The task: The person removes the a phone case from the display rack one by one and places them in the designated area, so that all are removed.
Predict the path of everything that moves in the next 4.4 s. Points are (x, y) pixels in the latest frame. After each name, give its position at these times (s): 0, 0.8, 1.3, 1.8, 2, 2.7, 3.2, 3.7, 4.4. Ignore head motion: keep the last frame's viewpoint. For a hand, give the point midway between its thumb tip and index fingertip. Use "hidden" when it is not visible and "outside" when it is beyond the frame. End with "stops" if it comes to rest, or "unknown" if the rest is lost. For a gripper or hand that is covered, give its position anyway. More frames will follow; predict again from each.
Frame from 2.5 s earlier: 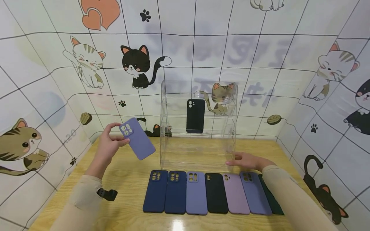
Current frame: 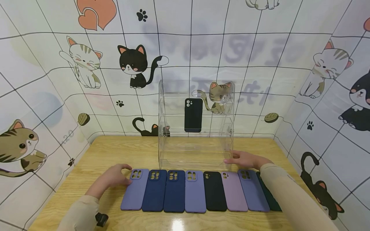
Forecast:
left hand: (134, 176) (164, 148) (177, 129) (184, 113) (186, 110) stops

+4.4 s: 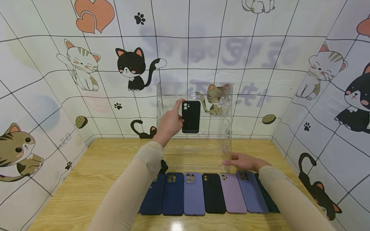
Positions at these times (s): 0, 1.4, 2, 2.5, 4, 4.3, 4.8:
black phone case: (191, 117) (187, 126) (183, 141) (159, 156) (115, 192) stops
left hand: (186, 110) (180, 119) (176, 133) (150, 148) (112, 180) (112, 182) (111, 184)

